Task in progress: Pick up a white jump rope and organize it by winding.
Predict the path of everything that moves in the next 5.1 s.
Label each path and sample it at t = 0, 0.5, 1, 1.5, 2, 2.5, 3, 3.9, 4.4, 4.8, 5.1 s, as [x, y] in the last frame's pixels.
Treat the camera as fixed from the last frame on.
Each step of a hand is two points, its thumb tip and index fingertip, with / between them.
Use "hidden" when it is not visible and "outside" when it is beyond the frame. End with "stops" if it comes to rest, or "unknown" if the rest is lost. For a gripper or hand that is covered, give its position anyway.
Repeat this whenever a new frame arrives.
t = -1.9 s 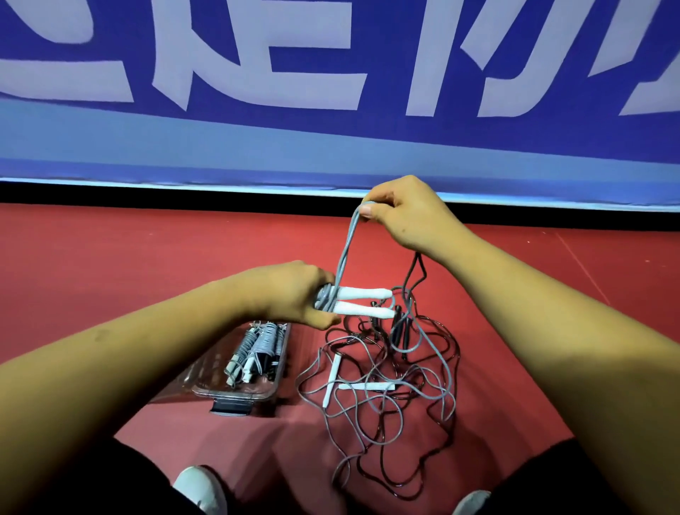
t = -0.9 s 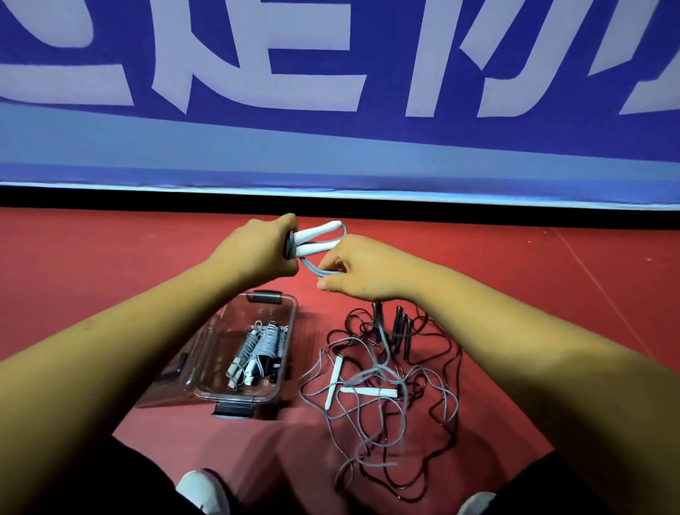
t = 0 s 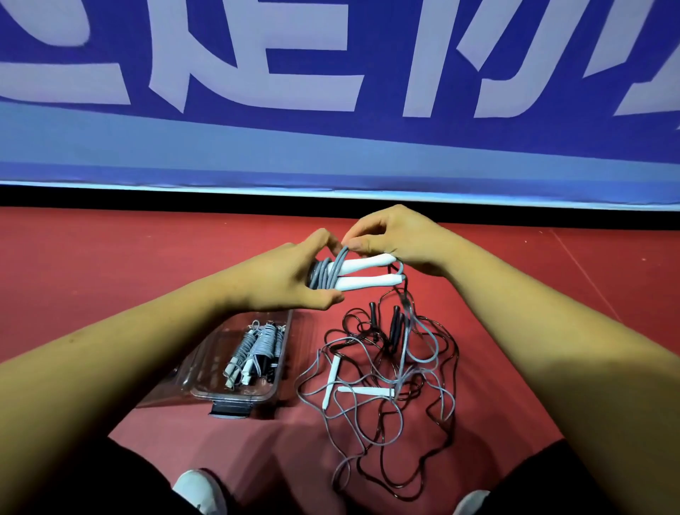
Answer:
white-handled jump rope with thick gray cord: [336, 275] [292, 217] [295, 261] [315, 272] [283, 222] [271, 242] [311, 274] [251, 185] [234, 225] [298, 288] [317, 284]
left hand: [340, 296]/[337, 260] [307, 235]/[290, 221] [290, 277]/[293, 258] [319, 290]/[311, 283] [300, 236]/[299, 225] [272, 257]/[272, 236] [320, 292]/[306, 287] [265, 179]/[257, 182] [243, 241]/[231, 223] [304, 309]/[280, 293] [332, 307]/[315, 299]
right hand: [349, 246]/[345, 250] [337, 263]/[328, 278] [310, 253]/[318, 263] [330, 251]/[330, 252] [314, 259]/[307, 269] [299, 262]/[317, 272] [325, 241]/[330, 247] [335, 268]/[340, 276] [316, 252]/[316, 271] [334, 202]/[333, 223] [373, 200]/[371, 220]

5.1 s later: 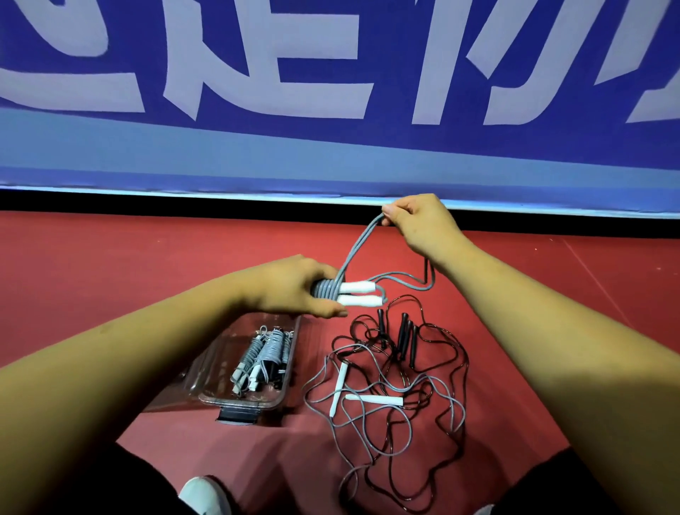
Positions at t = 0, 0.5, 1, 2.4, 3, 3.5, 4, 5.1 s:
white-handled jump rope with thick gray cord: [328, 290] [279, 225] [302, 281] [275, 245] [335, 288] [298, 235] [304, 268] [298, 233]
left hand: [344, 313]/[327, 304] [303, 237]/[298, 223] [300, 295]/[303, 281] [277, 255]/[272, 240] [350, 303]/[335, 295] [323, 240]/[325, 233] [311, 279]/[308, 269] [322, 249]/[311, 236]
right hand: [385, 206]/[383, 226] [341, 272]/[340, 291] [317, 261]/[321, 272] [307, 263]/[313, 274] [356, 231]/[362, 239] [344, 279]/[339, 286] [322, 273]/[339, 284] [331, 256]/[349, 265]

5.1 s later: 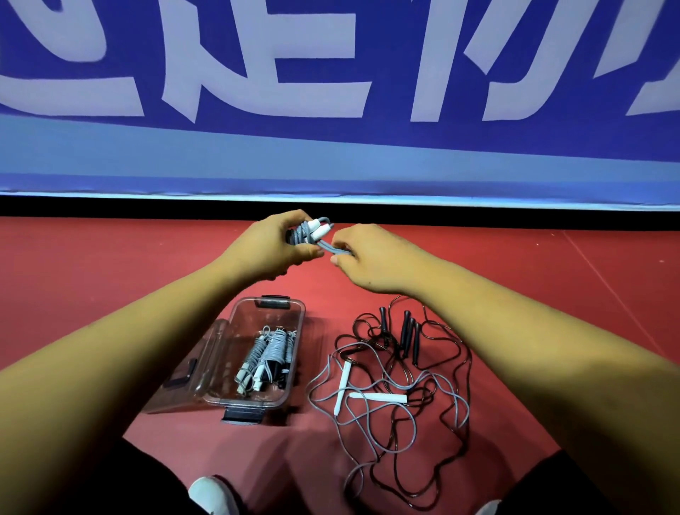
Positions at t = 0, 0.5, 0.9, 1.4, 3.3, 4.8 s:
white-handled jump rope with thick gray cord: [300, 234] [318, 282] [312, 253] [294, 247] [301, 267] [294, 265]
left hand: [324, 248]/[313, 236] [327, 304]/[319, 276] [338, 271]/[314, 261] [311, 197]/[328, 215] [338, 210]/[343, 235] [319, 210]/[331, 243]
right hand: [333, 255]/[350, 265] [331, 261]/[329, 274] [332, 215]/[344, 241] [338, 215]/[351, 215] [339, 232]/[345, 228] [323, 215]/[337, 213]

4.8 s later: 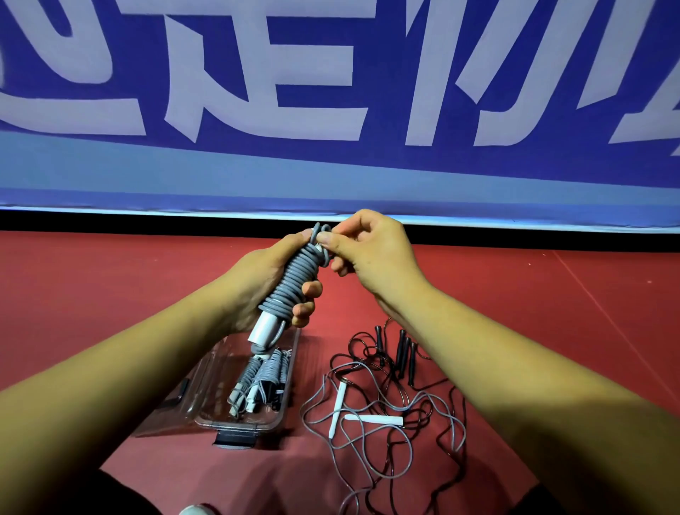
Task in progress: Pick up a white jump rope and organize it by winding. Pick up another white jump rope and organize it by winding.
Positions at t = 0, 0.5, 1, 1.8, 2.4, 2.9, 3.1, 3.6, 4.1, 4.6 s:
white-handled jump rope with thick gray cord: [292, 287] [288, 275] [280, 280] [297, 287] [291, 294] [290, 306] [294, 308] [279, 315] [271, 346] [278, 374]
white-handled jump rope with thin gray cord: [373, 424] [373, 424] [373, 424] [373, 424] [373, 424] [373, 424] [373, 424] [373, 424] [373, 424] [361, 414]
right hand: [321, 238]/[336, 236] [341, 218]/[337, 215] [334, 232]/[320, 222] [339, 237]/[338, 241] [334, 236]/[317, 228] [321, 247]/[328, 250] [337, 233]/[337, 243] [352, 259]/[349, 266] [356, 366]/[360, 371] [347, 404]/[349, 400]

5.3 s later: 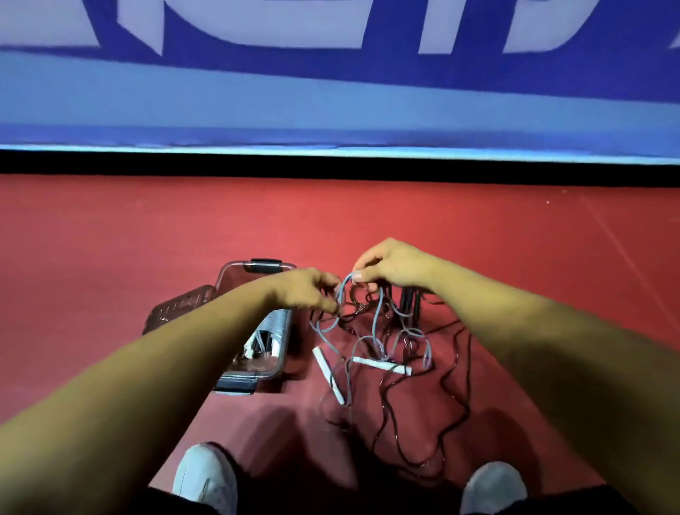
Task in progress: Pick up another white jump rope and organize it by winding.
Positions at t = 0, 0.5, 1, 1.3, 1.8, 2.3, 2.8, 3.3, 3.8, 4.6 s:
white-handled jump rope with thin gray cord: [363, 324] [373, 295] [367, 291] [366, 287] [374, 288] [373, 255] [370, 267] [380, 259] [369, 314] [359, 329]
left hand: [338, 311]/[342, 303] [340, 247]/[309, 262] [302, 241]/[322, 230] [354, 239]/[353, 251] [329, 207]/[322, 230] [305, 253]/[288, 272] [350, 173]/[343, 208] [337, 238]/[330, 256] [349, 212]/[334, 230] [350, 203]/[322, 226]
right hand: [356, 278]/[356, 282] [400, 194]/[398, 208] [388, 192]/[386, 216] [371, 171]/[367, 191] [443, 193]/[432, 163] [460, 92]/[462, 108] [402, 138]/[415, 130] [488, 161]/[481, 160] [365, 184]/[370, 211] [352, 213]/[353, 235]

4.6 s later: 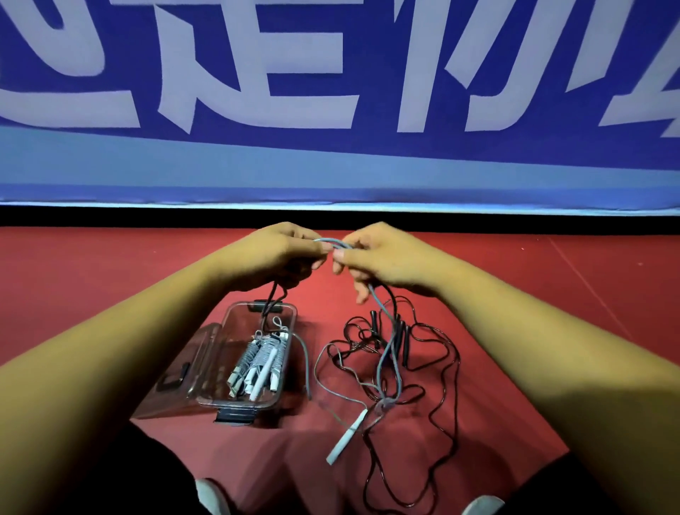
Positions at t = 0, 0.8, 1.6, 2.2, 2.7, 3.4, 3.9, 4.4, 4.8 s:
white-handled jump rope with thin gray cord: [340, 340] [332, 345] [315, 329] [342, 293] [321, 295] [323, 297] [317, 336] [331, 354] [329, 360]
left hand: [333, 249]/[313, 266] [323, 242]/[314, 244] [283, 228]/[283, 239] [339, 279]/[338, 274] [294, 205]/[293, 209] [324, 249]/[312, 268] [314, 279]/[308, 279] [319, 349]/[311, 348] [308, 359]/[305, 355]
right hand: [334, 256]/[336, 272] [348, 252]/[345, 212] [282, 290]/[278, 306] [342, 217]/[333, 232] [321, 343]/[315, 364] [327, 258]/[326, 267] [352, 291]/[352, 293] [339, 424]/[339, 422] [340, 428]/[337, 422]

